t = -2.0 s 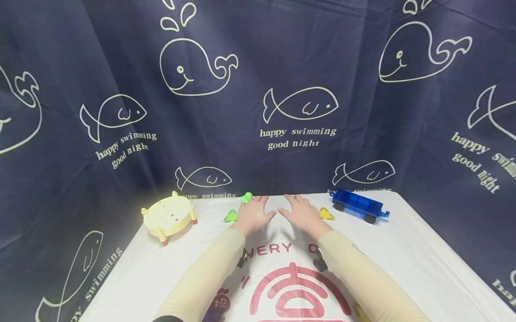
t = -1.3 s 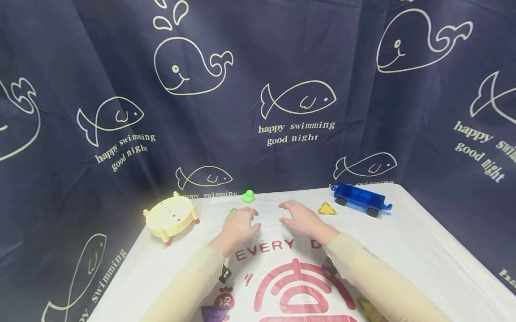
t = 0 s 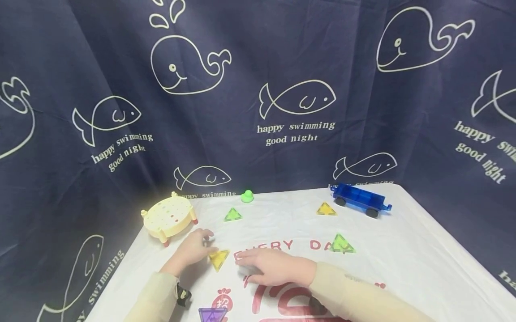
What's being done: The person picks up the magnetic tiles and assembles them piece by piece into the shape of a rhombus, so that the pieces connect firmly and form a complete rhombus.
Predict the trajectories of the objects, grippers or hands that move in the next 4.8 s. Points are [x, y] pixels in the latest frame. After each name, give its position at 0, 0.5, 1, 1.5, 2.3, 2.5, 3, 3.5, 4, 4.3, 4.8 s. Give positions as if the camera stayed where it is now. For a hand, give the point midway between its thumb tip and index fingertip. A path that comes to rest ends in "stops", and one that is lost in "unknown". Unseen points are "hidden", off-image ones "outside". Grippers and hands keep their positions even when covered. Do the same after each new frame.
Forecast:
purple triangular magnetic tile: [213, 316] [213, 316] [209, 313] [215, 310] [250, 280] [258, 270] [276, 244] stops
yellow triangular magnetic tile: [218, 259] [218, 259] [220, 259] [219, 258] [219, 257] [219, 258] [218, 257] [221, 256] [232, 247] [245, 241] [257, 236]
left hand: [220, 244] [219, 250] [219, 256] [219, 259] [220, 261] [219, 261] [220, 261] [222, 257] [231, 248] [245, 243] [259, 236]
right hand: [247, 273] [231, 306] [228, 319] [234, 320] [266, 288] [272, 280] [288, 256] [287, 243] [285, 244] stops

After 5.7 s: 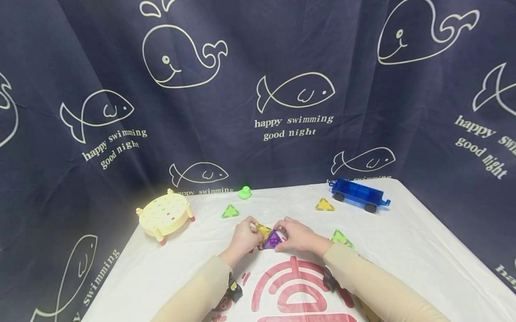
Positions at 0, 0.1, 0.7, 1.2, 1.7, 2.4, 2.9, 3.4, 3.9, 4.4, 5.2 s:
green triangular magnetic tile: [231, 212] [231, 212] [231, 212] [231, 212] [231, 211] [231, 213] [234, 227] [237, 237] [244, 239] [249, 240] [254, 240]
left hand: [266, 234] [266, 234] [271, 239] [252, 230] [233, 212] [237, 218] [241, 232] [244, 241] [244, 237] [250, 238] [261, 237]

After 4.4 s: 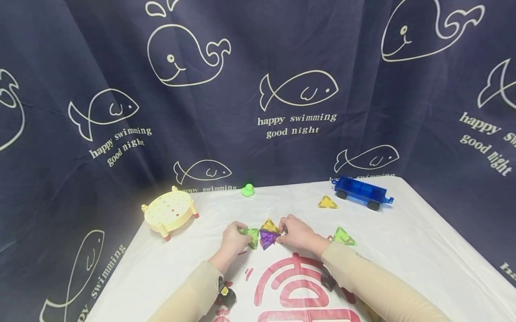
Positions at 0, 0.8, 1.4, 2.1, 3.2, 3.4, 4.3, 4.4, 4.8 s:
purple triangular magnetic tile: [268, 238] [268, 239] [269, 239] [270, 240] [256, 237] stops
yellow triangular magnetic tile: [269, 226] [270, 227] [270, 227] [268, 227] [252, 227] stops
green triangular magnetic tile: [252, 237] [257, 237] [261, 232] [262, 232] [247, 232] stops
green triangular magnetic tile: [343, 237] [343, 237] [343, 237] [343, 237] [343, 237] [343, 237] [339, 239] [337, 239] [316, 234]
left hand: [253, 235] [264, 234] [267, 233] [268, 231] [254, 236] stops
right hand: [284, 239] [284, 240] [284, 240] [284, 239] [295, 234] [301, 234] [337, 247] [335, 247] [317, 248]

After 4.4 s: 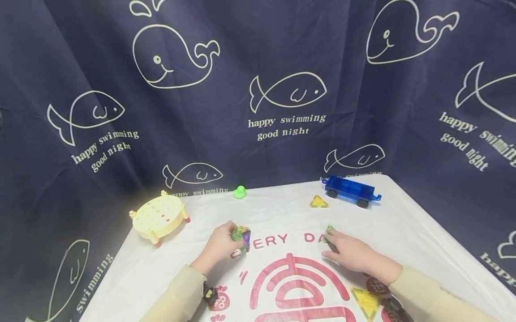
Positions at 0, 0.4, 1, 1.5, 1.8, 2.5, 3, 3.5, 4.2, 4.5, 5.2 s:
green triangular magnetic tile: [330, 237] [310, 233] [288, 233] [291, 235] [292, 236] stops
yellow triangular magnetic tile: [367, 302] [367, 302] [367, 302] [367, 302] [367, 302] [363, 300] [358, 292] [335, 256] [332, 252] [326, 244] [310, 228]
left hand: [245, 239] [244, 239] [241, 238] [235, 253] [253, 264] [295, 248] [296, 252] [296, 257] stops
right hand: [328, 246] [310, 248] [289, 249] [301, 245] [319, 248] [353, 288] [349, 281] [331, 250] [334, 252] [330, 245] [319, 229]

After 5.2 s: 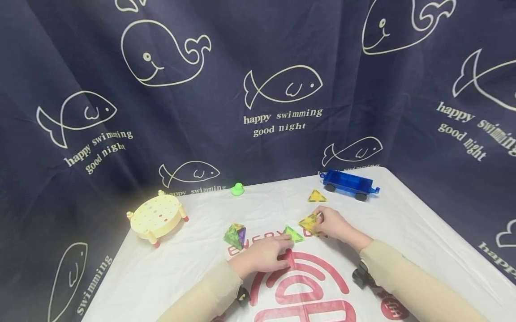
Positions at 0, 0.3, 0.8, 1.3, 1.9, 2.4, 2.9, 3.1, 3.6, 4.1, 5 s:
yellow triangular magnetic tile: [309, 224] [301, 224] [297, 226] [298, 225] [297, 230] [298, 227] [294, 220] [293, 218] stops
yellow triangular magnetic tile: [317, 197] [317, 197] [317, 197] [317, 197] [317, 197] [315, 194] [317, 198] [319, 205] [320, 212] [322, 219] [317, 218]
left hand: [297, 256] [297, 256] [298, 255] [296, 248] [300, 265] [308, 265] [308, 254] [308, 251] [307, 247] unknown
right hand: [317, 224] [310, 226] [304, 232] [307, 232] [316, 211] [312, 204] [314, 210] [316, 218] unknown

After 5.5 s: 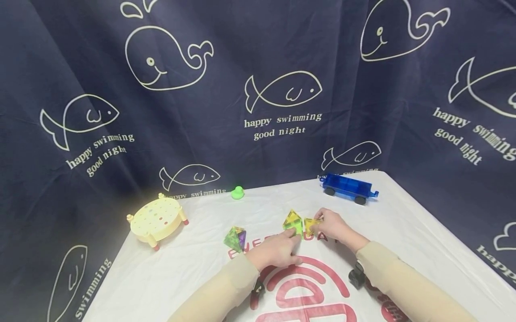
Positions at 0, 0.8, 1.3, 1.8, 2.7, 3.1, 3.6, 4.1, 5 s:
purple triangular magnetic tile: [242, 239] [242, 239] [242, 239] [242, 239] [242, 239] [242, 239] [242, 239] [242, 238] [264, 235]
yellow triangular magnetic tile: [238, 230] [238, 230] [238, 230] [238, 230] [238, 230] [238, 230] [238, 230] [238, 229] [259, 227]
green triangular magnetic tile: [232, 239] [232, 239] [232, 239] [232, 239] [232, 239] [232, 239] [232, 239] [233, 237] [256, 235]
yellow triangular magnetic tile: [310, 224] [304, 222] [302, 219] [301, 219] [299, 219] [299, 220] [301, 222] [303, 222] [295, 224]
left hand: [306, 250] [306, 248] [306, 249] [306, 249] [306, 249] [290, 276] [226, 250] [237, 239] [263, 235]
right hand: [319, 226] [310, 223] [305, 221] [303, 220] [303, 219] [302, 220] [305, 225] [307, 227] [297, 228]

